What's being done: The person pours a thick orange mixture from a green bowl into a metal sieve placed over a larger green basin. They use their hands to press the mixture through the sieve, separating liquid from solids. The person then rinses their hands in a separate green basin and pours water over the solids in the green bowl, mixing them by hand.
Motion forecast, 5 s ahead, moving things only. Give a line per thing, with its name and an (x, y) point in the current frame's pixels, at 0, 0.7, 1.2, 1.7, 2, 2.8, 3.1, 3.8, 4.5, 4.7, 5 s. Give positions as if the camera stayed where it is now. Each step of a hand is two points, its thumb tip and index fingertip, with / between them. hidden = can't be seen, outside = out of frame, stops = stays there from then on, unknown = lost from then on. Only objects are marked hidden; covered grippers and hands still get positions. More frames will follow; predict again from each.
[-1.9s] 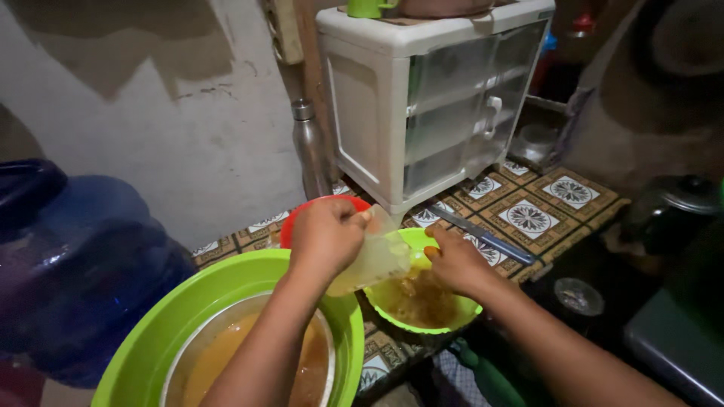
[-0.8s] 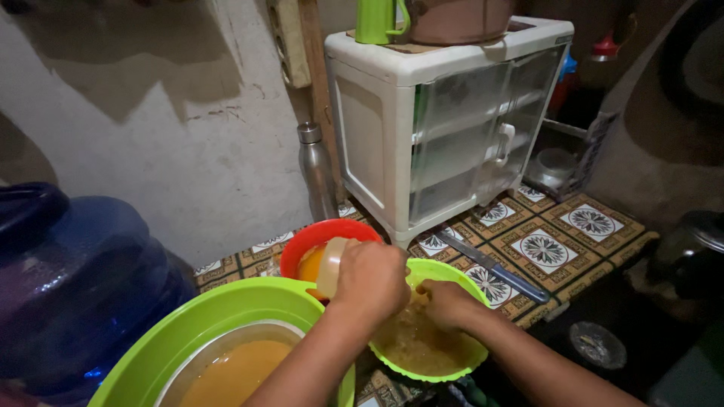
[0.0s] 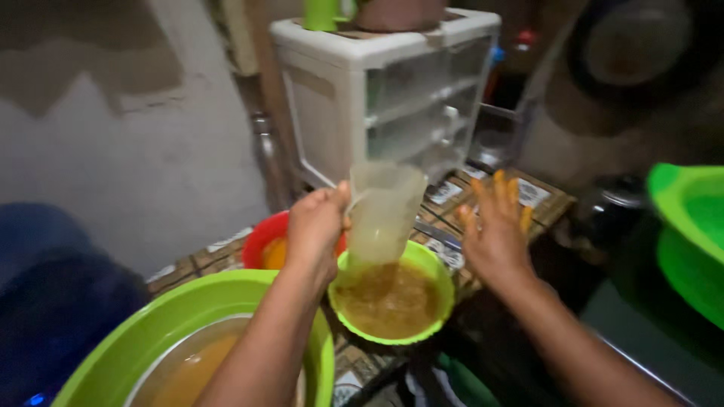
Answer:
translucent plastic measuring cup: (381, 213) outside outside outside outside hidden hidden hidden hidden hidden hidden
left hand: (345, 184)/(354, 203) outside (720, 257)/(708, 253) (683, 256)/(694, 242) (576, 244)/(574, 213) (317, 328)/(313, 308) (330, 340)/(317, 309) (354, 332)/(322, 287) (349, 337)/(318, 286) stops
right hand: (462, 212)/(476, 180) outside outside outside (680, 209)/(686, 168) (368, 286)/(368, 263) (370, 308)/(371, 283) (370, 315)/(366, 276) (372, 288)/(369, 290) (376, 281)/(379, 280) (365, 288)/(376, 288)

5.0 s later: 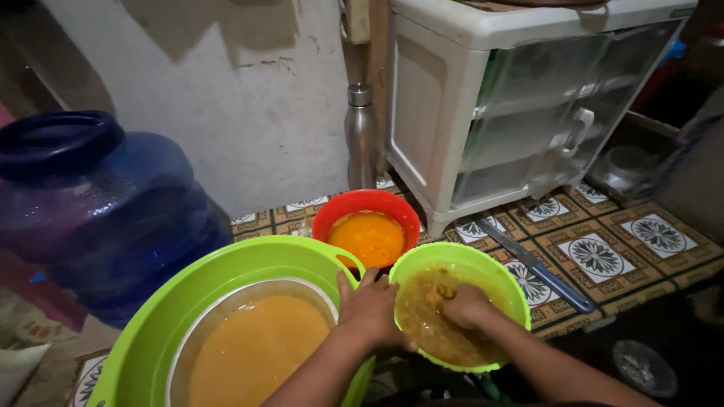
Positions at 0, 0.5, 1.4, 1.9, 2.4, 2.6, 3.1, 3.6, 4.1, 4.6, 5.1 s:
right hand: (439, 302)/(450, 305) (447, 297)/(457, 301) (446, 299)/(449, 292) (450, 293)/(450, 278) (402, 304)/(405, 287) (421, 329)/(411, 307) (429, 346)/(433, 337) (443, 298)/(432, 302) (443, 289)/(447, 289) (444, 298)/(449, 292) (448, 295)/(449, 288)

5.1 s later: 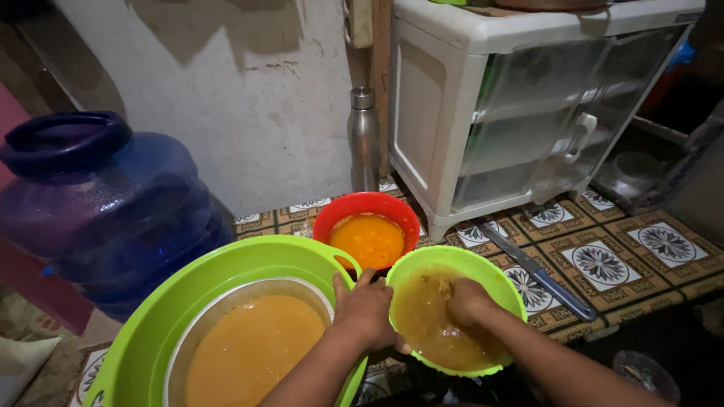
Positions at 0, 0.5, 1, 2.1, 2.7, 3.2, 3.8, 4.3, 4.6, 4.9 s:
right hand: (448, 299)/(449, 292) (428, 308)/(433, 287) (434, 330)/(424, 292) (433, 316)/(415, 311) (442, 301)/(447, 303) (452, 306)/(453, 299) (443, 298)/(443, 292) (444, 301)/(449, 302) (454, 302)/(455, 292) (437, 300)/(451, 302)

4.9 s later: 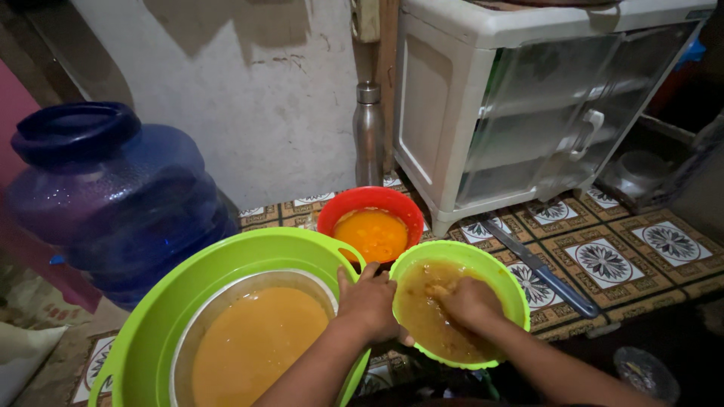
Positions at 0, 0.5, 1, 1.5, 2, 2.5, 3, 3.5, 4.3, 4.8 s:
right hand: (439, 294)/(453, 297) (451, 298)/(455, 296) (445, 286)/(451, 292) (453, 286)/(453, 278) (420, 299)/(418, 270) (432, 337)/(423, 320) (436, 345)/(435, 336) (437, 283)/(425, 287) (436, 296)/(439, 293) (445, 299)/(450, 293)

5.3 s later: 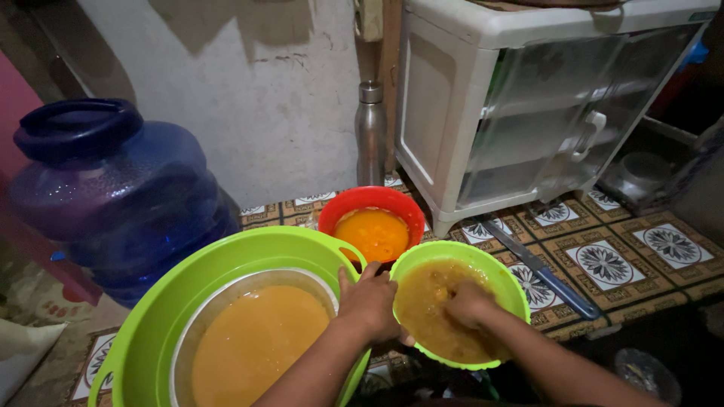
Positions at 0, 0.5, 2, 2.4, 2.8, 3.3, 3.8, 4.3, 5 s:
right hand: (444, 304)/(449, 297) (440, 291)/(453, 294) (413, 314)/(408, 280) (428, 325)/(430, 316) (440, 341)/(441, 335) (425, 315)/(415, 314) (448, 292)/(440, 290) (450, 284)/(453, 289) (444, 293)/(452, 295)

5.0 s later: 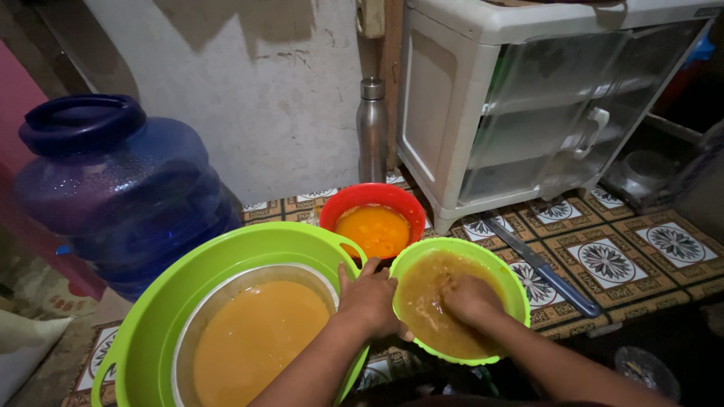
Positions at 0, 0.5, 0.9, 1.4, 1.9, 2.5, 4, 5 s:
right hand: (445, 290)/(453, 292) (449, 293)/(451, 292) (441, 298)/(443, 287) (445, 289)/(462, 290) (441, 287)/(456, 284) (423, 315)/(419, 281) (456, 268)/(442, 273) (456, 286)/(461, 301)

